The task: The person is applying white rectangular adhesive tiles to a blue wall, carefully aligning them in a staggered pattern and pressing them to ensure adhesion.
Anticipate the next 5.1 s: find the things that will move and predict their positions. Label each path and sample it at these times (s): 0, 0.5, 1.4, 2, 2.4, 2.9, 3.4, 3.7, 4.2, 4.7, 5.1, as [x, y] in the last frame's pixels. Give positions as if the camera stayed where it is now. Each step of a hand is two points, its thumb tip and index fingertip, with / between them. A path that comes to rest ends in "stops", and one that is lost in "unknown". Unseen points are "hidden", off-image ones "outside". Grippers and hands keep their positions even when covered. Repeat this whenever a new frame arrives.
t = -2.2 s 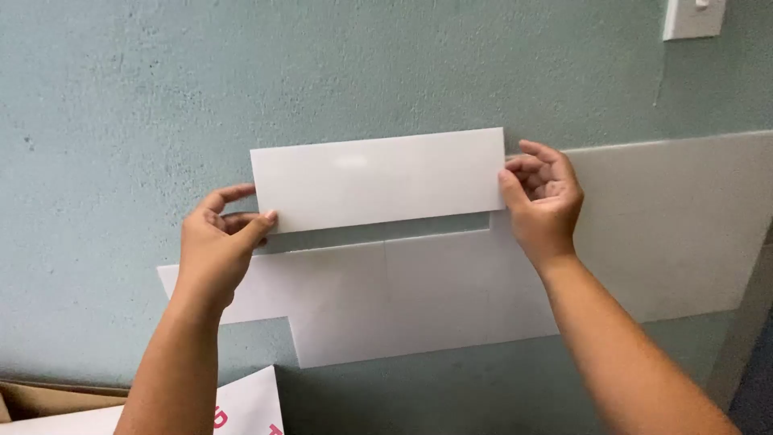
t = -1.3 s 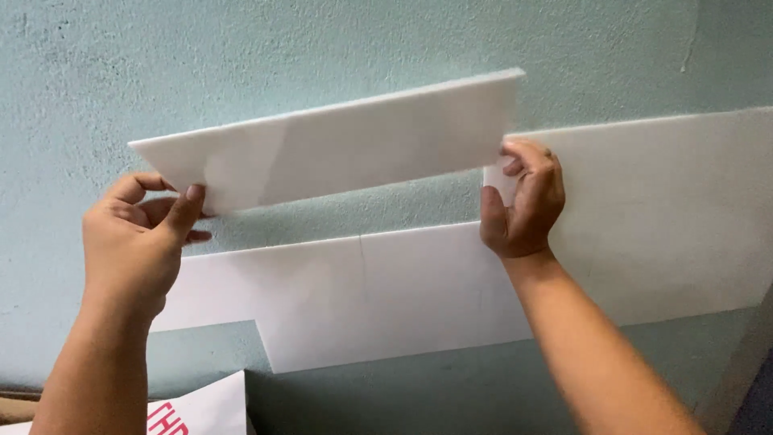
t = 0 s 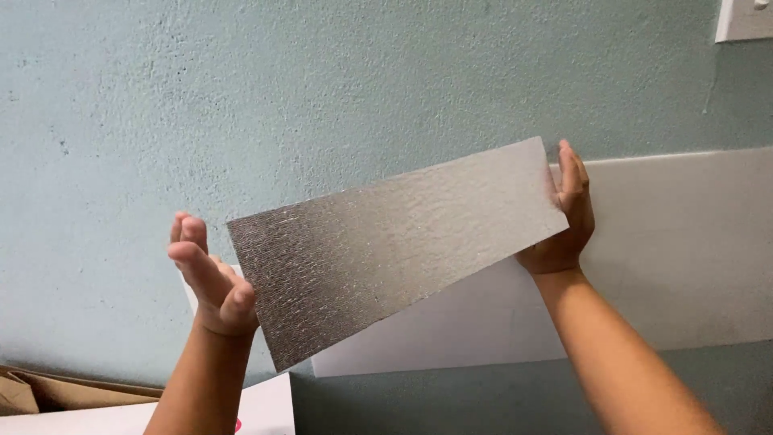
white rectangular adhesive tile: [405, 242] [373, 221] [386, 217] [394, 179] [394, 189] [390, 197] [389, 206] stops
left hand: [261, 277]/[244, 293] [276, 234]/[208, 224] [246, 215]/[231, 217] [275, 199]/[250, 189] [301, 225]/[259, 192] [291, 228]/[253, 199] [297, 225]/[254, 209] [300, 227]/[257, 212] [304, 230]/[262, 214] stops
right hand: [527, 180]/[565, 154] [515, 179]/[541, 163] [524, 189]/[538, 171] [531, 190]/[557, 149] [520, 193]/[541, 144] [525, 214]/[529, 191] [532, 237]/[521, 200] [536, 235]/[520, 200] [532, 237]/[524, 202] stops

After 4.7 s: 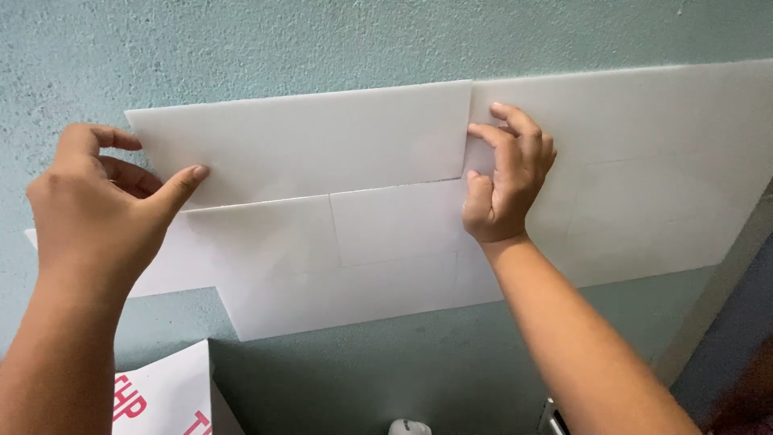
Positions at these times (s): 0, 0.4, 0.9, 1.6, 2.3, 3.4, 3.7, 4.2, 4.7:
white rectangular adhesive tile: [312, 144] [312, 145] [313, 147] [322, 146] [327, 147] [318, 147] [312, 149] stops
left hand: [200, 173]/[134, 153] [200, 176]/[134, 156] [205, 176]/[138, 155] [205, 180]/[146, 156] [203, 188]/[150, 161] [204, 187]/[150, 158] [202, 187]/[142, 161] stops
right hand: [478, 175]/[471, 134] [478, 175]/[471, 134] [478, 176]/[471, 136] [485, 171]/[473, 134] [483, 174]/[476, 133] [463, 162]/[471, 128] [463, 166]/[458, 133] [467, 170]/[475, 138] [470, 167]/[474, 130]

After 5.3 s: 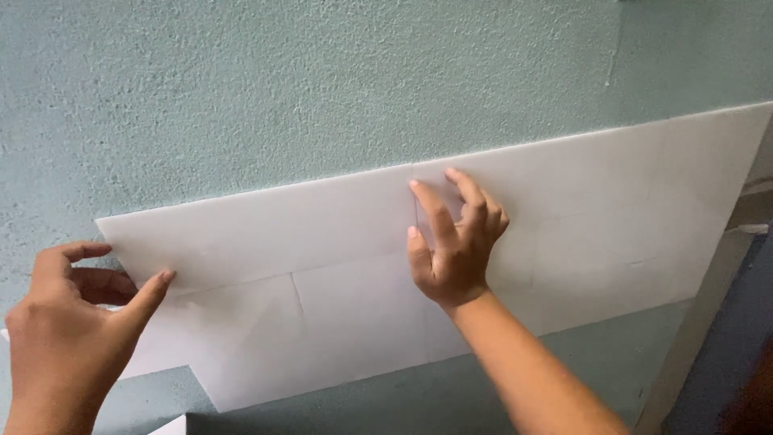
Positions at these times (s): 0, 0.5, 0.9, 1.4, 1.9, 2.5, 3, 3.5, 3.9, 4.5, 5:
white rectangular adhesive tile: [268, 233] [268, 233] [270, 231] [270, 230] [268, 232] [272, 230] [271, 233] [270, 240] [269, 245] [186, 281] [243, 365]
left hand: [166, 282]/[105, 258] [167, 282]/[108, 256] [156, 278]/[110, 257] [154, 276]/[108, 256] [153, 275]/[110, 255] [153, 275]/[113, 257] [155, 276]/[114, 255] [150, 286]/[121, 267] [137, 285]/[113, 278] [15, 271]/outside [77, 354]/outside
right hand: [418, 227]/[416, 188] [420, 222]/[418, 175] [427, 283]/[417, 236] [426, 304]/[423, 257] [408, 228]/[415, 170] [413, 298]/[421, 250] [412, 229]/[418, 168] [424, 219]/[405, 168] [420, 223]/[407, 177] [275, 371]/[225, 150] outside/[239, 307]

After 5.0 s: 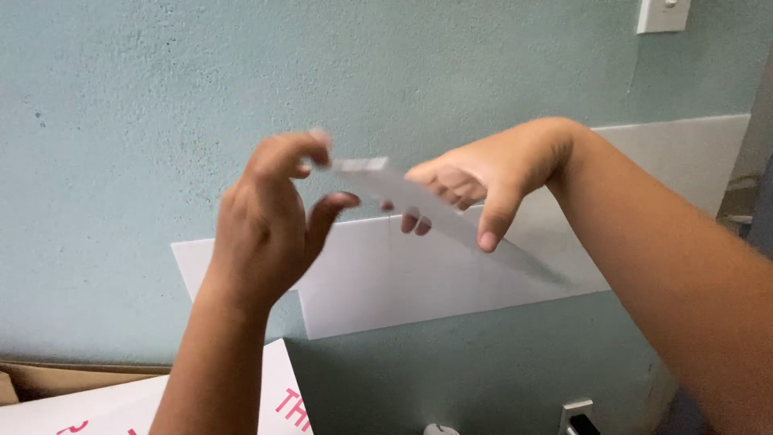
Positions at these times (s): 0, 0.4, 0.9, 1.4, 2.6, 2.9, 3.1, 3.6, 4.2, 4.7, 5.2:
white rectangular adhesive tile: [435, 217] [491, 127] [440, 151] [378, 169] [365, 179] [365, 177] [372, 181] [370, 183] stops
left hand: [351, 198]/[314, 149] [403, 287]/[344, 142] [351, 252]/[325, 147] [324, 229]/[333, 178] [319, 219]/[327, 174] [317, 220]/[328, 173] [324, 225]/[336, 177] [327, 226]/[334, 179] stops
right hand: [487, 249]/[392, 214] [472, 227]/[408, 156] [516, 186]/[484, 126] [516, 178]/[538, 148] [492, 197]/[501, 164] [486, 207]/[493, 176] stops

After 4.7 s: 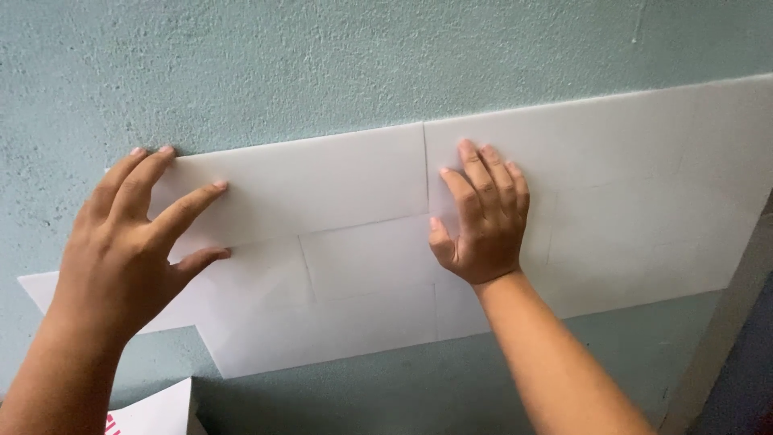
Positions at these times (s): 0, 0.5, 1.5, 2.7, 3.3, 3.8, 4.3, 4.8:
white rectangular adhesive tile: [280, 191] [280, 192] [277, 192] [281, 191] [303, 185] [299, 185] stops
left hand: [224, 247]/[216, 189] [225, 246]/[217, 190] [226, 246]/[217, 189] [210, 233]/[218, 187] [191, 232]/[166, 156] [189, 227]/[163, 162] [169, 246]/[178, 184] [175, 238]/[176, 184]
right hand: [436, 216]/[444, 174] [435, 216]/[444, 174] [434, 223]/[426, 187] [441, 214]/[454, 181] [447, 211]/[461, 177] stops

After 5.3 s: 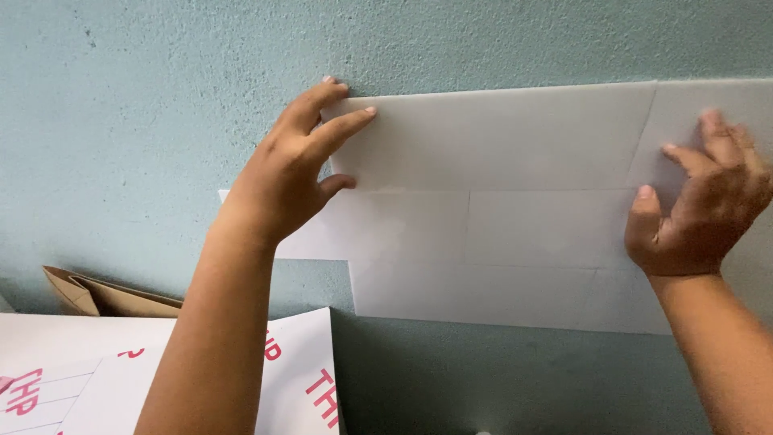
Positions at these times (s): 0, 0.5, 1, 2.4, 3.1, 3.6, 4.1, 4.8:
left hand: [346, 184]/[366, 117] [354, 139]/[358, 94] [345, 141]/[331, 104] [341, 151]/[332, 103] [344, 151]/[332, 107] [345, 163]/[332, 98] [345, 172]/[332, 97] [349, 155]/[326, 94]
right hand: [652, 186]/[669, 149] [661, 109]/[692, 45] [658, 123]/[659, 88] [653, 129]/[672, 90] [648, 129]/[670, 87] [636, 131]/[665, 84] [630, 133]/[660, 80] [693, 129]/[672, 81]

